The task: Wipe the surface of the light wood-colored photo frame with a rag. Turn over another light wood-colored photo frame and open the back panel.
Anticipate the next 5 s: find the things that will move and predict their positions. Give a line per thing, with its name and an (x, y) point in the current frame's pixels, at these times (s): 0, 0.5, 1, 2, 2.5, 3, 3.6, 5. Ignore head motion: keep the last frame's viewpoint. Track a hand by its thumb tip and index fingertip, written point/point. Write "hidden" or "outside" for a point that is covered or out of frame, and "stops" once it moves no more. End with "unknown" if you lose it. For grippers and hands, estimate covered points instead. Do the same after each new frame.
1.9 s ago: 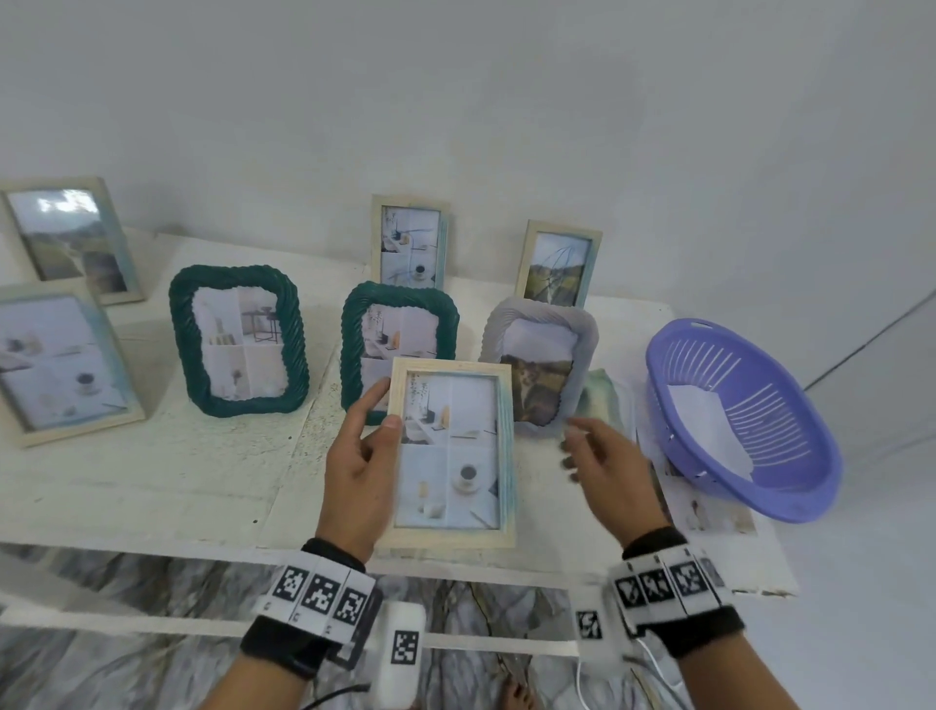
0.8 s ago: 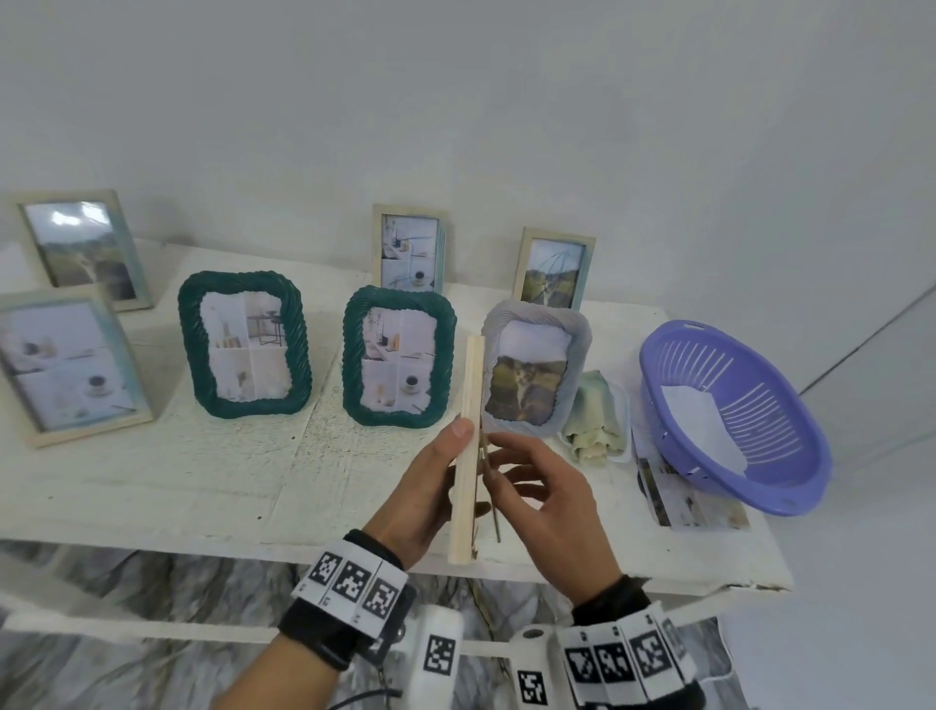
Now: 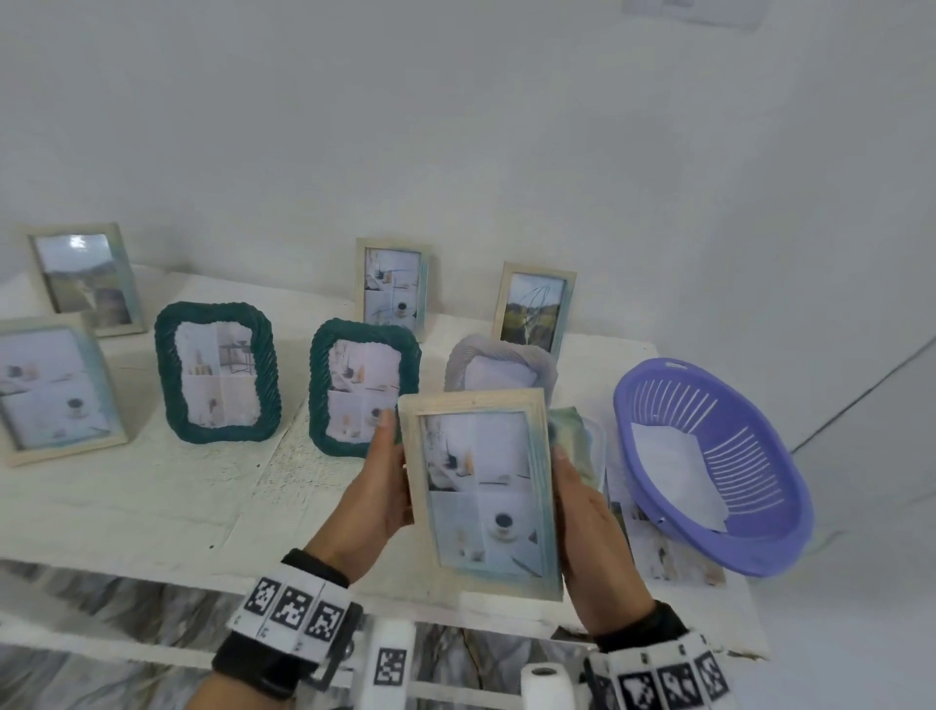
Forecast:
light wood photo frame: (481, 492) (346, 338) (168, 150) (215, 255) (240, 275) stops
light wood photo frame: (393, 285) (393, 285) (393, 285) (393, 285) (393, 285) (390, 289) (382, 202) (431, 514)
still-life collage photo: (393, 287) (393, 287) (393, 287) (393, 287) (393, 287) (392, 290) (384, 204) hidden
left hand: (393, 413)/(456, 429) (260, 248)/(358, 310) (155, 97)/(211, 151) (212, 227)/(228, 251) (296, 197)/(305, 203) (361, 245)/(367, 248) (346, 123)/(359, 137) (425, 475)/(431, 443)
right hand: (559, 449)/(500, 456) (446, 297)/(421, 332) (249, 116)/(264, 142) (246, 215)/(270, 230) (356, 188)/(369, 207) (413, 238)/(422, 252) (432, 148)/(421, 166) (460, 525)/(438, 531)

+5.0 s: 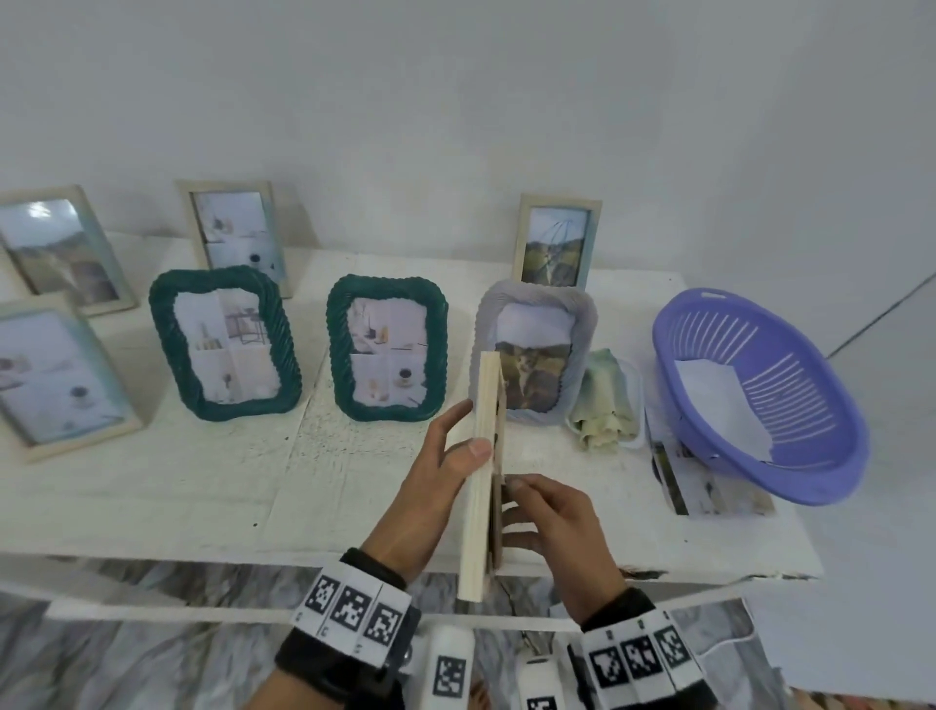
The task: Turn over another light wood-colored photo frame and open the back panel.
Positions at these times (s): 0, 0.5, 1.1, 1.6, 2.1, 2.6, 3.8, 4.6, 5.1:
light wood photo frame: (481, 474) (479, 504) (474, 502) (473, 501) (471, 505) (470, 519) (470, 520) (469, 514) (467, 513)
left hand: (485, 440)/(477, 403) (422, 481)/(428, 469) (438, 496)/(431, 468) (440, 488)/(428, 466) (437, 483)/(421, 482) (436, 497)/(425, 472) stops
right hand: (514, 483)/(492, 491) (523, 503)/(528, 483) (511, 507)/(511, 506) (522, 508)/(522, 480) (513, 490)/(521, 480) (485, 446)/(492, 436) (482, 443)/(485, 421) (464, 597)/(469, 590) (468, 573)/(481, 549)

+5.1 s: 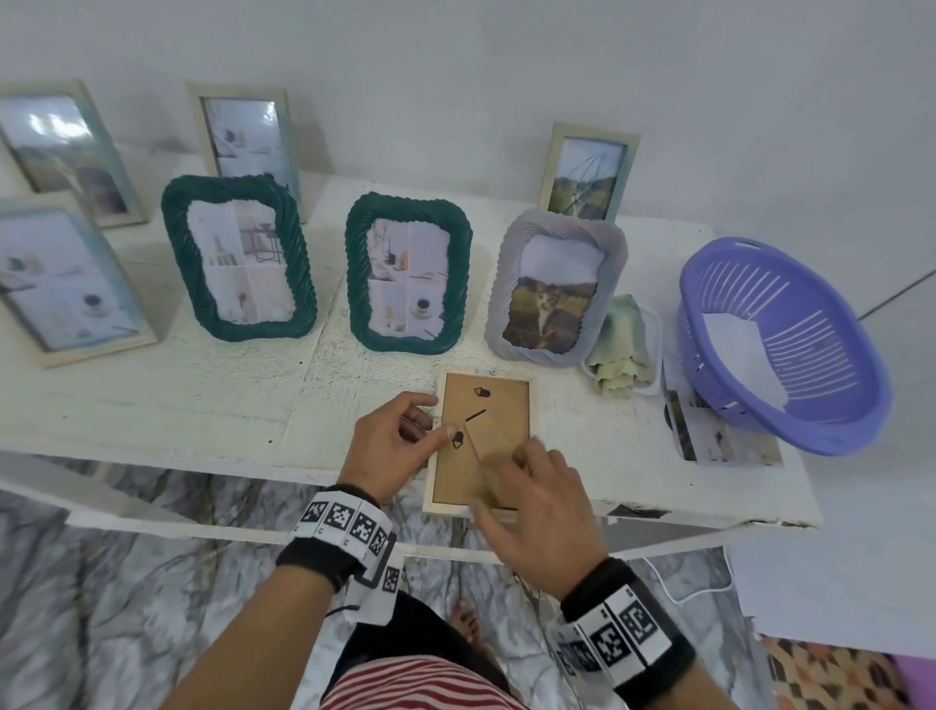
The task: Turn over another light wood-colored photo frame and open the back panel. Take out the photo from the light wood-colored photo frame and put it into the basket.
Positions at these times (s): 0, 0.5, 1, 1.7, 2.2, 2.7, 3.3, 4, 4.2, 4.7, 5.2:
brown back panel: (481, 442) (485, 437) (586, 457) (596, 479) stops
still-life collage photo: hidden hidden (484, 443) (474, 436) (473, 436) (474, 434) (488, 419) (530, 414) (559, 425) (662, 404) (702, 420)
purple plastic basket: (782, 345) (782, 345) (782, 345) (782, 345) (782, 345) (782, 345) (782, 345) (782, 345) (782, 345) (814, 339) (850, 340)
left hand: (451, 425)/(438, 402) (440, 423)/(438, 403) (438, 423)/(436, 406) (440, 423)/(438, 406) (439, 423)/(437, 405) (441, 423)/(437, 399) (461, 399)/(464, 392) (516, 404)/(540, 396) (538, 402)/(557, 395) (643, 384)/(641, 380) (704, 391)/(690, 394)
right hand: (479, 497)/(492, 477) (482, 460)/(520, 438) (593, 480)/(622, 461) (443, 490)/(478, 394) (436, 490)/(480, 385) (439, 479)/(484, 378) (478, 444)/(518, 356) (563, 432)/(564, 392) (622, 435)/(620, 395) (785, 426)/(786, 408) (816, 424)/(808, 400)

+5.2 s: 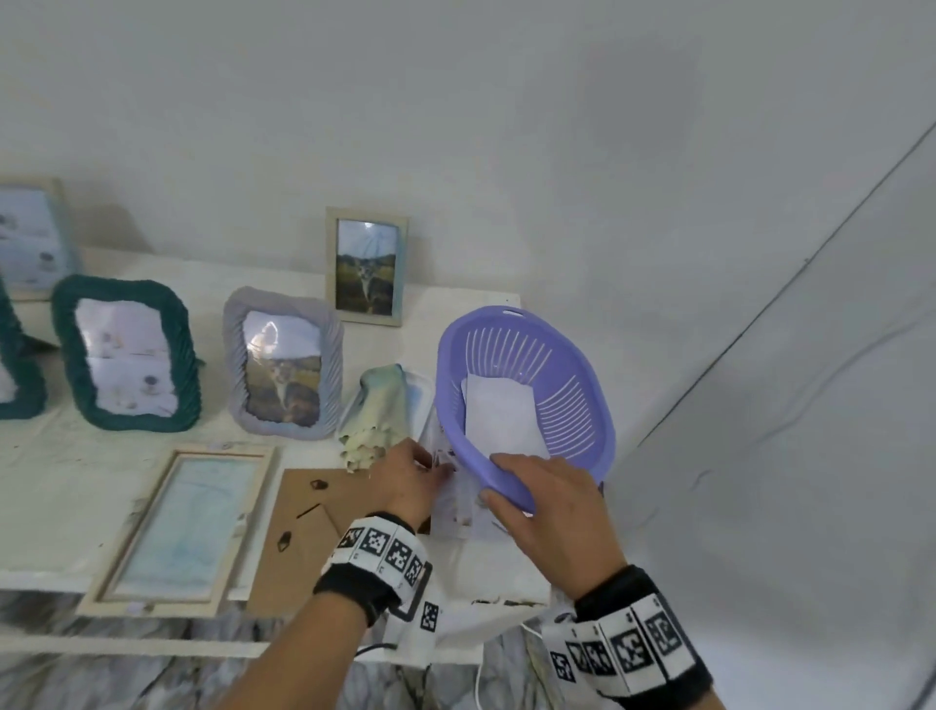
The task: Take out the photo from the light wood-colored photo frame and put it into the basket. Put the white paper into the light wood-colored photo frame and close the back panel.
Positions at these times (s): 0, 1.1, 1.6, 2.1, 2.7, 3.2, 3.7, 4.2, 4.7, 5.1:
brown back panel: (304, 539) (304, 539) (304, 539) (304, 539) (304, 539) (304, 539) (304, 539) (300, 538) (235, 528) (182, 523)
white-backed photo paper: (503, 417) (500, 431) (495, 423) (455, 372) (39, 442) outside outside outside stops
purple plastic basket: (525, 407) (510, 422) (508, 423) (514, 418) stops
left hand: (448, 459)/(432, 463) (433, 424)/(423, 408) (435, 424)/(424, 406) (421, 375)/(418, 351) (168, 432)/(177, 418) (104, 520)/(137, 488) (108, 522)/(145, 489) stops
right hand: (485, 495)/(493, 469) (477, 391)/(486, 364) (489, 372)/(479, 346) (499, 314)/(482, 301) (269, 456)/(269, 446) (215, 516)/(239, 491) (192, 523)/(229, 496) (292, 546)/(337, 526) (221, 537)/(273, 518) (173, 541)/(216, 519)

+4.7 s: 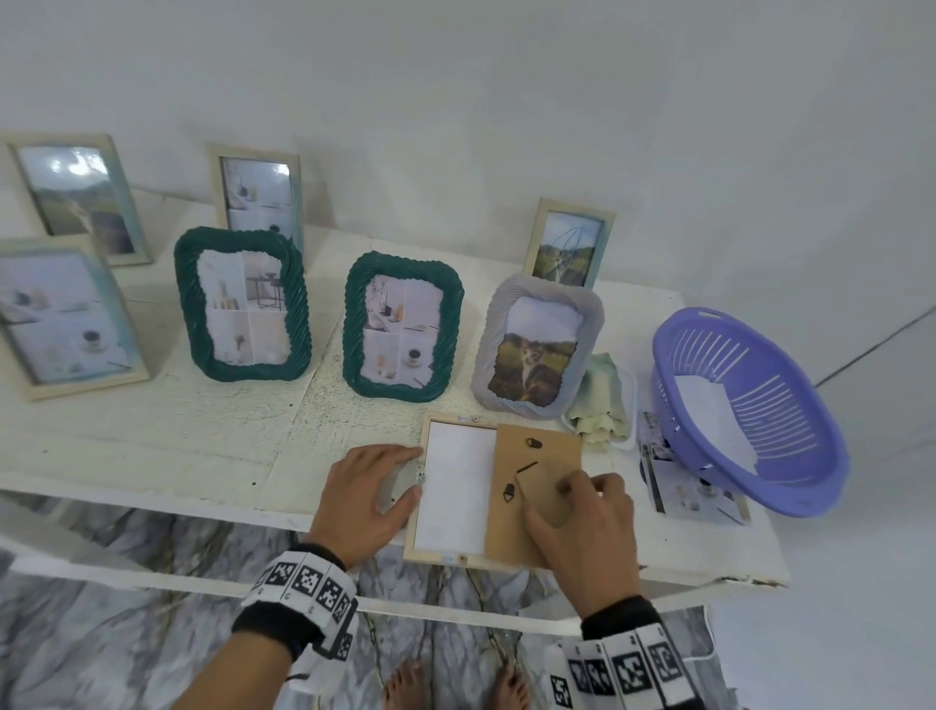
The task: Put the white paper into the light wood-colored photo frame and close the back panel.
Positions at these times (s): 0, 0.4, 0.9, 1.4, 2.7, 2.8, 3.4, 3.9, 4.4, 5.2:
brown back panel: (534, 495) (473, 487) (462, 489) (460, 488) (458, 484) (457, 484) (454, 486) (454, 485) (458, 487) (459, 491)
left hand: (417, 488)/(421, 451) (418, 486)/(422, 449) (419, 486)/(422, 450) (418, 485)/(423, 449) (421, 486)/(436, 471) (422, 485)/(435, 471) (420, 485)/(435, 470) (422, 486)/(434, 468) (420, 486)/(435, 467) (413, 480)/(434, 448)
right hand: (522, 501)/(557, 489) (465, 502)/(499, 485) (504, 495)/(495, 478) (520, 500)/(507, 486) (485, 441)/(473, 403) (483, 437)/(464, 404) (504, 432)/(464, 423) (447, 554)/(476, 451) (444, 553)/(471, 465) (468, 509)/(478, 462)

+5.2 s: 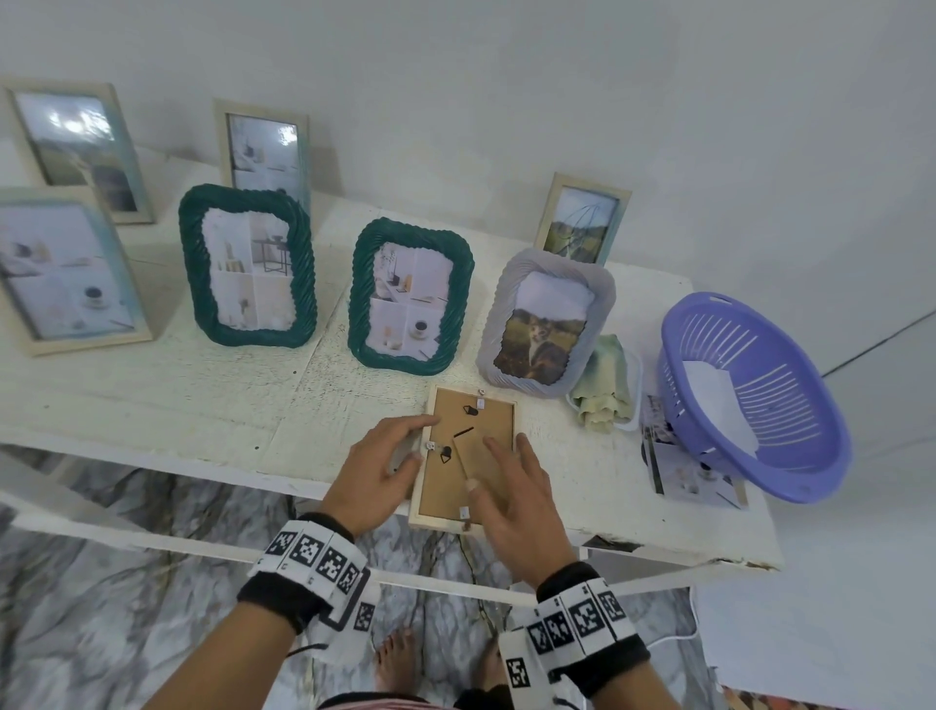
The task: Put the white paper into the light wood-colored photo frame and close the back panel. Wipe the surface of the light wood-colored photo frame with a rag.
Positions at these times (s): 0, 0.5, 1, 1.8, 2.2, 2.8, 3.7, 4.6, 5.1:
light wood photo frame: (467, 458) (538, 460) (519, 456) (467, 449) (476, 438) (477, 433) (476, 427) (482, 412) (479, 400)
white-backed photo paper: hidden hidden (519, 456) (467, 449) (476, 438) (472, 429) (464, 420) (475, 409) (475, 384)
pale green rag: (601, 384) (601, 384) (601, 384) (606, 377) (581, 432) (491, 431) (473, 419) (500, 421) (484, 450)
left hand: (416, 451)/(438, 420) (478, 429)/(504, 416) (470, 405)/(471, 364) (421, 403)/(431, 361) (434, 390)/(440, 348) (443, 385)/(444, 335) (435, 379)/(436, 326) (442, 372)/(436, 318) (436, 364)/(428, 313)
right hand: (471, 481)/(482, 436) (541, 440)/(538, 420) (572, 456)/(554, 436) (617, 379)/(619, 353) (583, 426)/(590, 382) (489, 421)/(483, 405) (475, 426)/(463, 402) (526, 375)/(522, 360) (505, 406)/(506, 387)

